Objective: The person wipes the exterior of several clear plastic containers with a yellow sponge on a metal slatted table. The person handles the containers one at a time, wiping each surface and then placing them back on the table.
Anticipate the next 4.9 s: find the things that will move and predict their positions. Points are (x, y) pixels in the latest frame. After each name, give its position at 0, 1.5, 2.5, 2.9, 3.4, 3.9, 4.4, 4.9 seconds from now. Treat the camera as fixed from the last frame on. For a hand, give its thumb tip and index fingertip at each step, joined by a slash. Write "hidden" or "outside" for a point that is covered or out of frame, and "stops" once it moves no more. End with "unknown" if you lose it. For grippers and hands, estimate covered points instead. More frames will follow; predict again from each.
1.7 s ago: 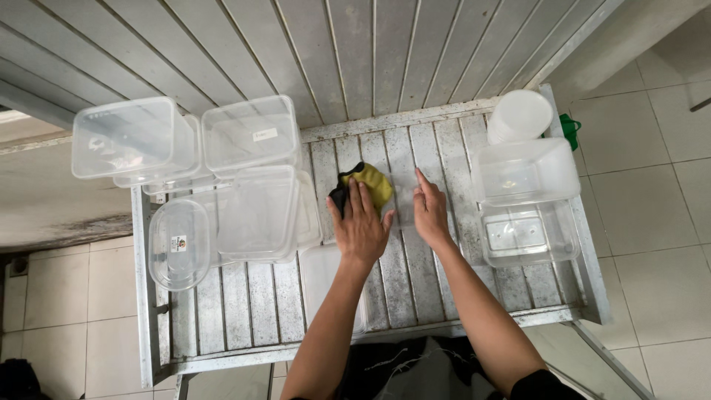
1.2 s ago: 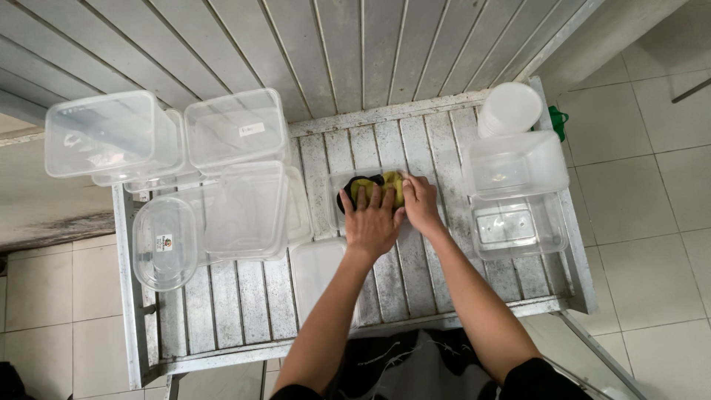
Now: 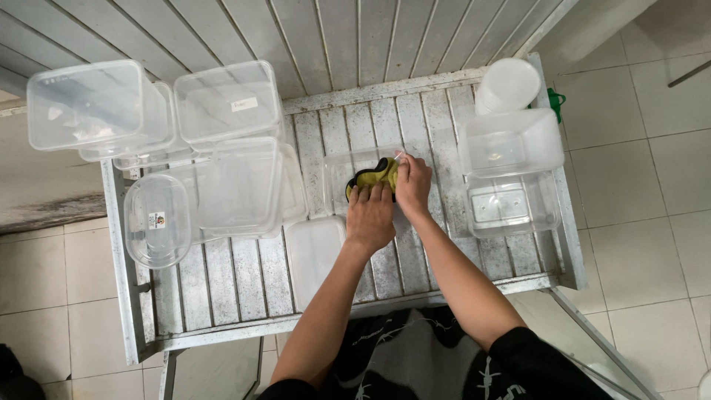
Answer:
yellow cloth sponge with black edge: (374, 181) (388, 185) (378, 161) (383, 163) (354, 165) (364, 165) (357, 173) (356, 172)
clear rectangular plastic container: (364, 181) (370, 180) (381, 193) (388, 194) (383, 189) stops
left hand: (385, 216)/(385, 180) (398, 207)/(390, 176) (401, 181)/(385, 153) (413, 181)/(391, 153) (378, 173)/(364, 154) (397, 174)/(382, 154) (386, 171)/(372, 156) (384, 175)/(372, 158)
right hand: (405, 161)/(399, 154) (411, 157)/(402, 151) (415, 175)/(416, 172) (417, 182)/(419, 179) (422, 173)/(427, 176) (419, 174)/(426, 179) (418, 174)/(413, 156) (419, 174)/(414, 151)

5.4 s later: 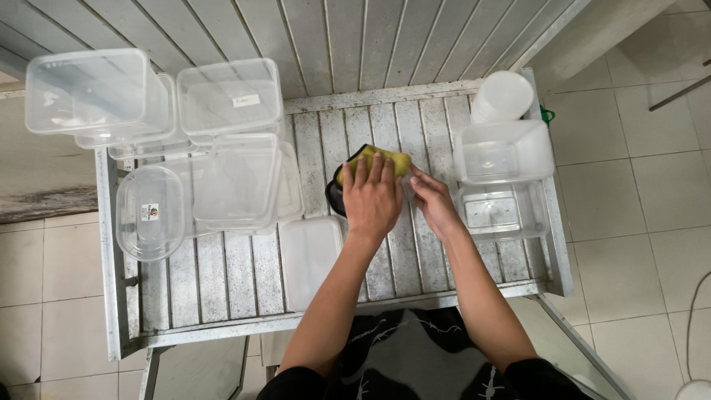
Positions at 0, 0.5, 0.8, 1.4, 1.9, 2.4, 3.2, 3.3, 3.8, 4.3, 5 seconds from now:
yellow cloth sponge with black edge: (369, 173) (352, 173) (345, 182) (346, 179) (352, 180) (344, 177) (336, 170) (338, 171) (346, 180) (352, 182) (361, 188)
clear rectangular plastic container: (380, 191) (375, 192) (381, 188) (386, 183) (374, 194) (365, 194) (374, 182) (375, 185) (386, 191) (381, 194) (387, 199)
left hand: (398, 178)/(385, 158) (381, 184)/(369, 161) (352, 181)/(338, 162) (359, 190)/(344, 164) (359, 198)/(348, 167) (365, 194)/(360, 166) (346, 179)/(336, 156) (361, 184)/(350, 157) (349, 184)/(338, 160) (380, 201)/(372, 167) (394, 204)/(386, 174)
right hand: (415, 179)/(409, 166) (411, 183)/(408, 160) (415, 178)/(403, 161) (432, 183)/(422, 166) (377, 194)/(377, 162) (367, 206)/(365, 166) (376, 204)/(376, 162) (377, 204)/(379, 162) (388, 216)/(385, 173) (378, 215)/(379, 175) (387, 214)/(386, 181)

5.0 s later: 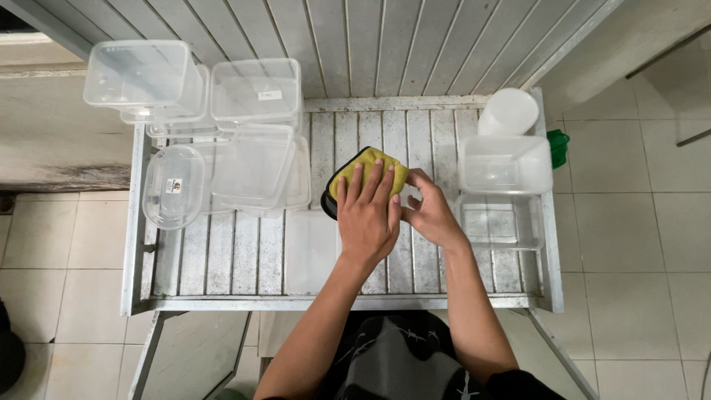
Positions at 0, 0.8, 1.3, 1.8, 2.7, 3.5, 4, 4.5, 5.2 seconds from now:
yellow cloth sponge with black edge: (366, 180) (355, 178) (356, 175) (370, 170) (349, 171) (357, 167) (376, 167) (348, 169) (369, 165)
clear rectangular plastic container: (389, 193) (394, 193) (388, 188) (393, 187) (387, 172) (394, 180) (402, 178) stops
left hand: (394, 198)/(390, 169) (368, 187)/(361, 163) (379, 187)/(372, 159) (400, 192)/(399, 167) (352, 177)/(345, 154) (380, 182)/(373, 159) (400, 187)/(396, 163) (364, 180)/(356, 160) (395, 184)/(390, 158)
right hand: (388, 208)/(391, 178) (404, 210)/(404, 173) (405, 202)/(404, 169) (395, 198)/(397, 169) (411, 183)/(411, 152) (401, 199)/(401, 163) (406, 194)/(410, 160) (408, 195)/(409, 160) (405, 191)/(415, 154)

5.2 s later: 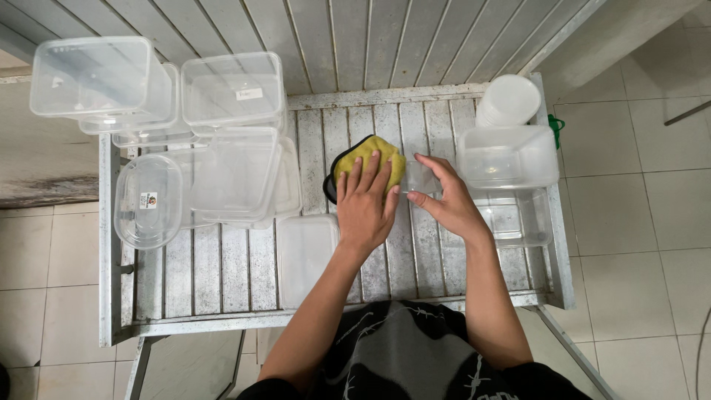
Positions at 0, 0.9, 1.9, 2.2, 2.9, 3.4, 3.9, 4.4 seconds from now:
yellow cloth sponge with black edge: (366, 168) (346, 168) (348, 172) (344, 179) (382, 171) (349, 178) (375, 172) (351, 173)
clear rectangular plastic container: (400, 180) (393, 186) (383, 177) (380, 179) (380, 186) (374, 184) (378, 187) (372, 181)
left hand: (395, 187)/(388, 159) (376, 187)/(370, 158) (353, 180)/(346, 165) (351, 178)/(344, 165) (412, 182)/(408, 150) (369, 174)/(344, 146) (400, 185)/(397, 153) (371, 169)/(358, 142)
right hand: (406, 195)/(415, 154) (395, 203)/(406, 165) (395, 203)/(398, 172) (398, 184)/(406, 158) (414, 182)/(410, 168) (407, 180)/(408, 159) (408, 174)/(409, 159) (404, 180)/(405, 165)

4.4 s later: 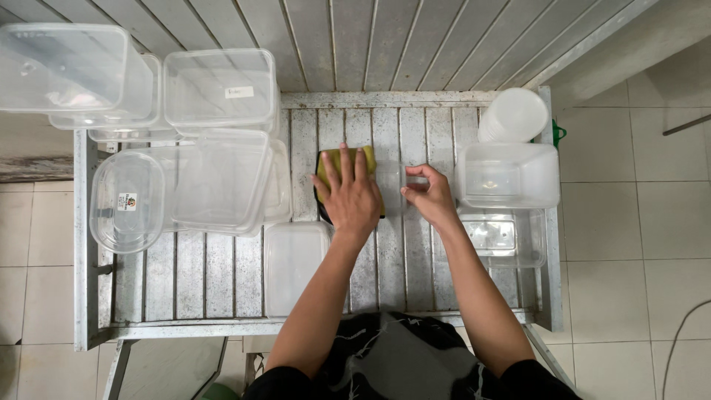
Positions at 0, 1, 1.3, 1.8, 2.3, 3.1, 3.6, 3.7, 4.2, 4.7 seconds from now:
yellow cloth sponge with black edge: (348, 181) (356, 178) (381, 173) (343, 178) (368, 176) (345, 186) (325, 201) (318, 207) (329, 266) (367, 285)
clear rectangular plastic container: (370, 190) (373, 185) (381, 187) (371, 186) (374, 187) (376, 188) (377, 186) (374, 194) (387, 244) (420, 253)
left hand: (369, 178)/(357, 149) (382, 161)/(369, 162) (417, 167)/(406, 163) (368, 183)/(353, 151) (397, 190)/(393, 156) (343, 179)/(338, 159) (309, 190)/(312, 174) (302, 196)/(307, 180) (319, 252)/(325, 234) (361, 272)/(363, 250)
right hand: (403, 189)/(405, 174) (406, 187)/(407, 173) (411, 183)/(411, 176) (406, 185)/(408, 173) (408, 184)/(408, 174) (406, 190)/(410, 169) (411, 187)/(424, 178) (409, 201)/(428, 186) (427, 281)/(450, 252) (477, 292)/(484, 276)

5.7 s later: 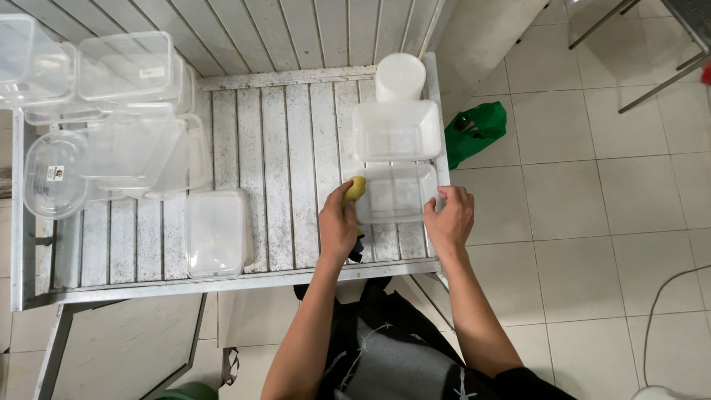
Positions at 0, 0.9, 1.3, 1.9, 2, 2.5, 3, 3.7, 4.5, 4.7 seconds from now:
yellow cloth sponge with black edge: (353, 209) (333, 204) (267, 208) (87, 231) (84, 232) (79, 228) (200, 197) (268, 194) (222, 175) (216, 171)
clear rectangular plastic container: (133, 150) (133, 150) (133, 150) (133, 150) (133, 150) (141, 157) (273, 144) (312, 150) (291, 148) (297, 148)
left hand: (348, 200)/(349, 181) (326, 192)/(320, 177) (256, 197)/(255, 184) (62, 227)/(74, 216) (60, 227)/(73, 218) (54, 223)/(64, 212) (183, 188)/(188, 176) (259, 183)/(255, 175) (211, 163)/(212, 155) (203, 160)/(207, 153)
right hand: (433, 200)/(439, 190) (427, 196)/(443, 185) (315, 198)/(314, 188) (117, 205)/(109, 185) (120, 199)/(115, 184) (132, 196)/(123, 187) (268, 186)/(268, 181) (292, 186)/(292, 184) (250, 177)/(252, 171) (258, 176)/(259, 170)

